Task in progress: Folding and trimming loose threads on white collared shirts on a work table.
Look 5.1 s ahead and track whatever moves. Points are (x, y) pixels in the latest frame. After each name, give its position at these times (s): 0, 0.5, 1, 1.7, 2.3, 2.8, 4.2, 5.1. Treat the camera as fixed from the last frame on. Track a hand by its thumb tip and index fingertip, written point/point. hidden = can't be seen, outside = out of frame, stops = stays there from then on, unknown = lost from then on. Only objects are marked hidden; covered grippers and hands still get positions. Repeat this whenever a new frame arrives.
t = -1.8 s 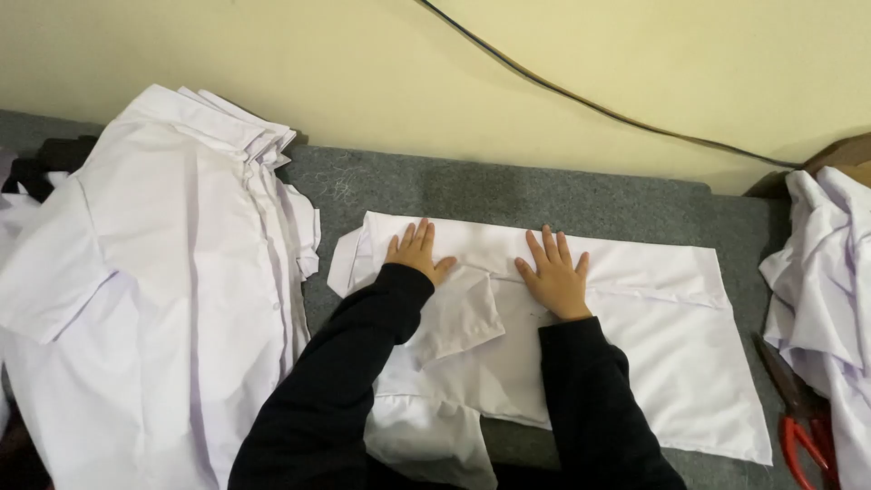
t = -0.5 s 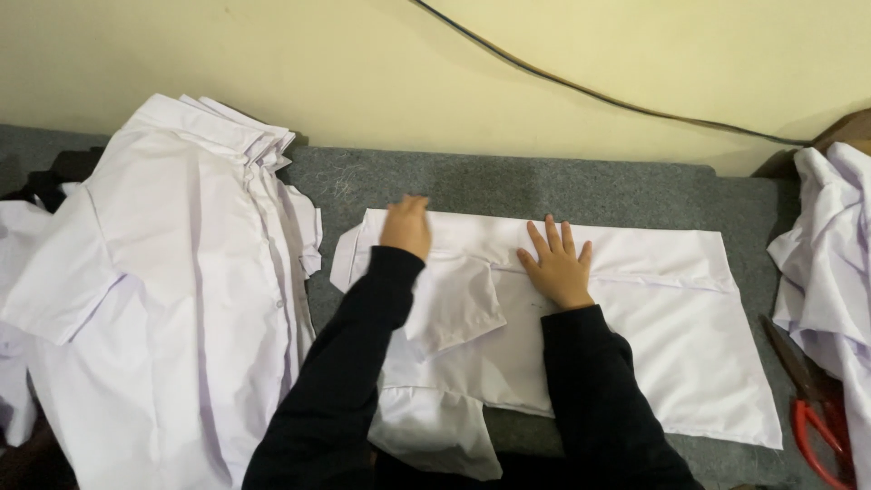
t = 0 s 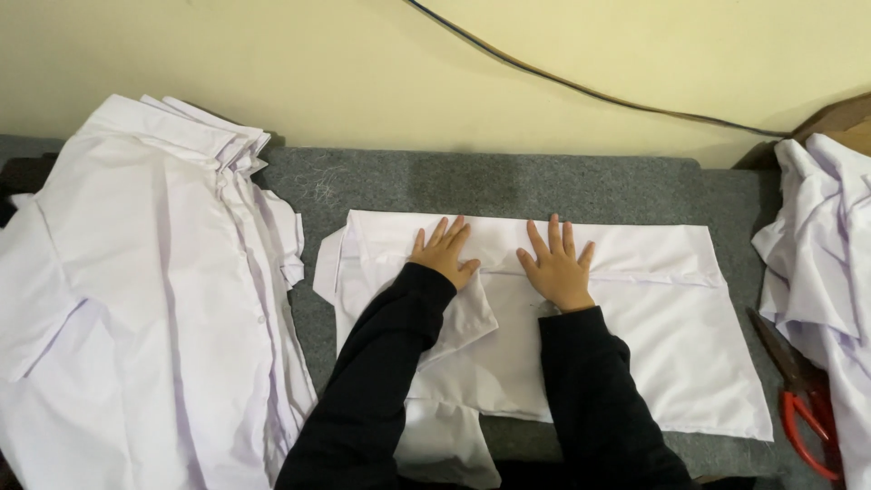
white collared short-sleeved shirt: (528, 327) (526, 327) (533, 326) (538, 325) (537, 327) (537, 327) (527, 346) (547, 296)
left hand: (478, 260)/(467, 229) (487, 278)/(468, 230) (490, 278)/(470, 232) (491, 277)/(467, 231) (410, 237)/(379, 216) (406, 235)/(365, 215) (397, 327)/(402, 314) (393, 251)/(389, 255)
right hand: (519, 249)/(530, 224) (489, 258)/(493, 229) (599, 253)/(616, 231) (652, 246)/(685, 235) (651, 250)/(685, 233) (652, 251)/(685, 234) (490, 313)/(478, 303) (471, 239)/(481, 245)

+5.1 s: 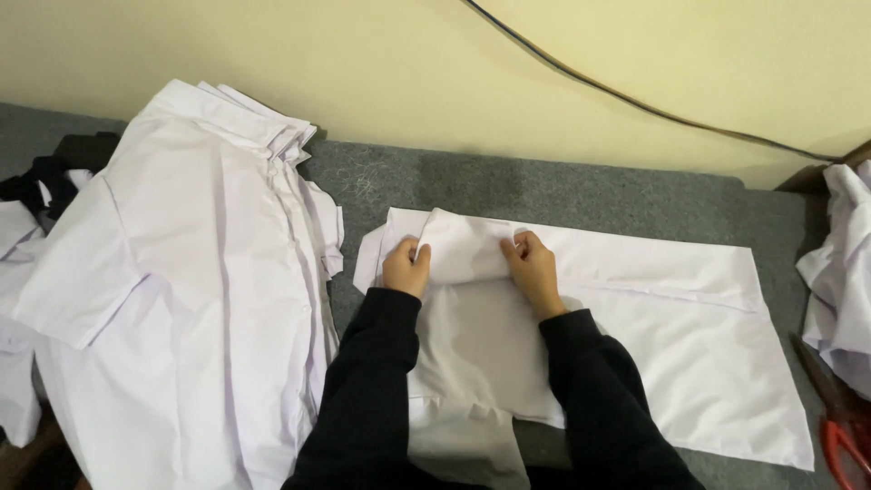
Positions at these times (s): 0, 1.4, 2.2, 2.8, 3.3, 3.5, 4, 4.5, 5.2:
left hand: (425, 247)/(421, 250) (438, 222)/(423, 230) (424, 224)/(421, 226) (425, 229)/(419, 230) (423, 231)/(416, 233) (415, 239)/(403, 233) (415, 279)/(404, 268) (419, 259)/(408, 268) (408, 254)/(398, 258)
right hand: (505, 240)/(514, 247) (500, 237)/(509, 238) (505, 233)/(513, 238) (509, 233)/(511, 242) (508, 234)/(513, 243) (511, 230)/(514, 242) (514, 235)/(514, 242) (508, 238)/(511, 242) (506, 235)/(519, 226)

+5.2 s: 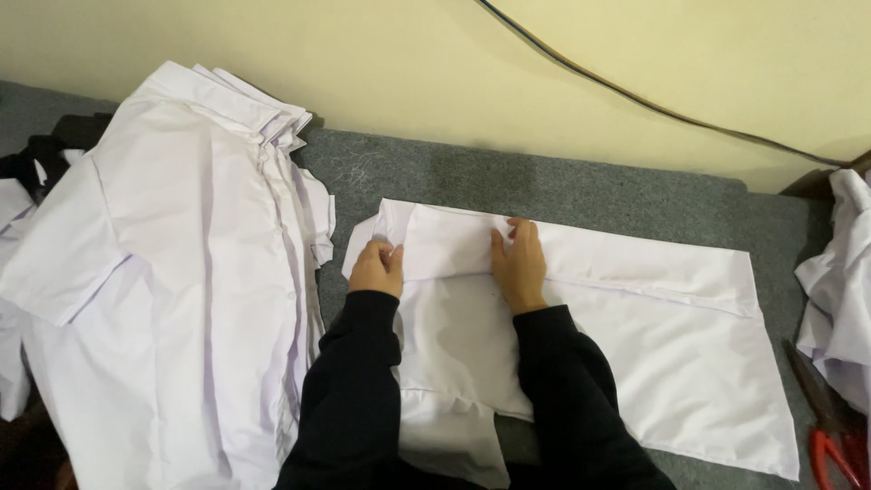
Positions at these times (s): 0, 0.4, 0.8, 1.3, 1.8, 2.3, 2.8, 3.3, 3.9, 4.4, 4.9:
left hand: (398, 248)/(389, 252) (452, 246)/(450, 231) (453, 251)/(436, 220) (454, 249)/(430, 215) (448, 243)/(416, 212) (438, 229)/(407, 208) (439, 231)/(405, 207) (449, 232)/(426, 202) (457, 238)/(430, 209) stops
right hand: (498, 233)/(510, 224) (457, 258)/(456, 233) (463, 260)/(466, 230) (464, 251)/(478, 225) (462, 251)/(484, 227) (464, 252)/(484, 227) (463, 253)/(484, 228) (474, 246)/(482, 229) (451, 209)/(455, 205) (455, 196)/(456, 198) (449, 207)/(451, 204)

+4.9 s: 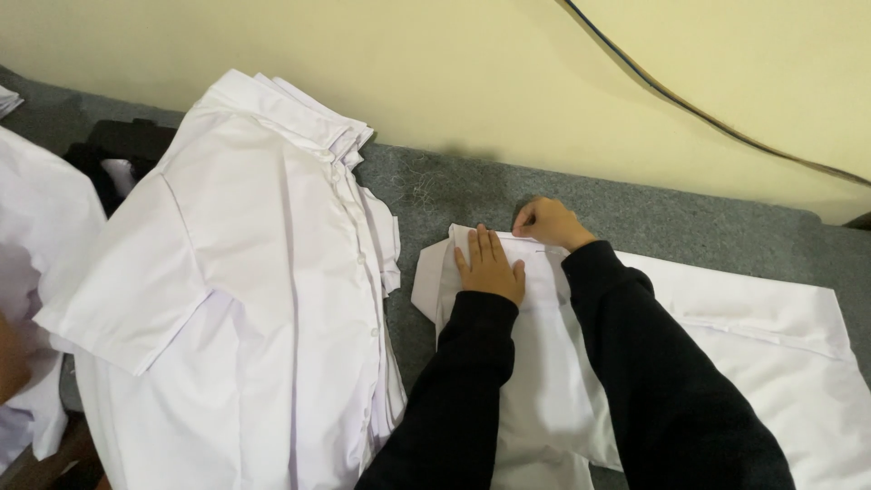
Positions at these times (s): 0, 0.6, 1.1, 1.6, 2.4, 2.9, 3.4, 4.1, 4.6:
white collared short-sleeved shirt: (667, 333) (656, 328) (647, 323) (655, 335) (630, 365) (628, 368) (626, 366) (630, 370) (609, 367)
left hand: (520, 263)/(491, 233) (513, 262)/(490, 233) (89, 185)/(82, 195) (516, 263)/(491, 231) (514, 266)/(473, 233) (514, 266)/(473, 234) (514, 266)/(473, 235) (515, 266)/(474, 234) (537, 263)/(520, 227)
right hand: (513, 231)/(514, 228) (461, 177)/(463, 176) (431, 150)/(435, 156) (488, 201)/(488, 181) (622, 290)/(632, 262) (717, 299)/(730, 277) (767, 300)/(789, 288) (733, 339)/(745, 309) (846, 351)/(855, 348)

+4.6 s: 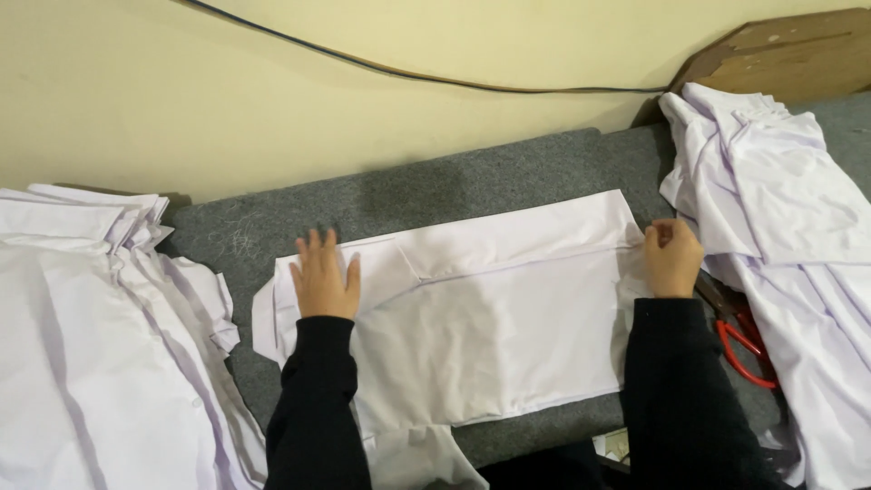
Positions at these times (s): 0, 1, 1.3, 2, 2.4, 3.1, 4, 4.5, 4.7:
white collared short-sleeved shirt: (483, 320) (485, 317) (498, 325) (442, 316) (443, 317) (446, 317) (450, 313) (442, 318) (444, 319)
left hand: (359, 260)/(332, 233) (478, 261)/(476, 247) (545, 239)/(554, 225) (575, 236)/(579, 230) (594, 238)/(601, 220) (592, 242)/(613, 211) (601, 234)/(629, 195) (613, 199)/(613, 193) (616, 189)/(613, 189)
right hand: (642, 231)/(648, 226) (631, 235)/(642, 237) stops

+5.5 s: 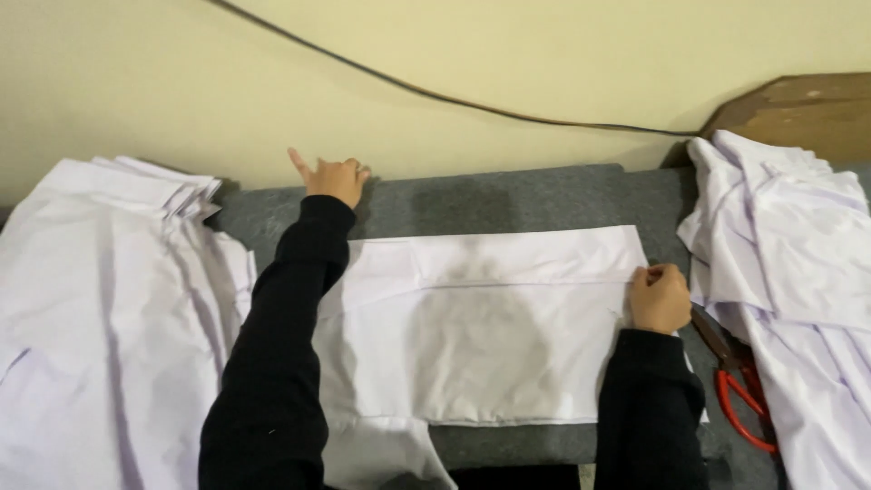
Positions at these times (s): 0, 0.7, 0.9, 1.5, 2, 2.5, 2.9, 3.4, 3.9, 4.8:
white collared short-sleeved shirt: (476, 331) (464, 329) (464, 329) (461, 331) (464, 330) (463, 330) (445, 352) (455, 341) stops
left hand: (371, 172)/(362, 173) (344, 285)/(320, 256) (346, 285)/(322, 256) (342, 277)/(314, 255) (353, 256)/(308, 249) (339, 248)/(308, 244) (238, 358)/(225, 325) (280, 431)/(273, 436) (292, 422)/(281, 439) (282, 432)/(260, 421)
right hand: (642, 272)/(653, 275) (524, 280)/(528, 250) (574, 262)/(587, 240) (581, 261)/(603, 242) (583, 261)/(604, 243) (583, 263)/(599, 250) (708, 311)/(677, 319) (699, 407)/(702, 404) (682, 392)/(693, 404) (693, 390)/(703, 382)

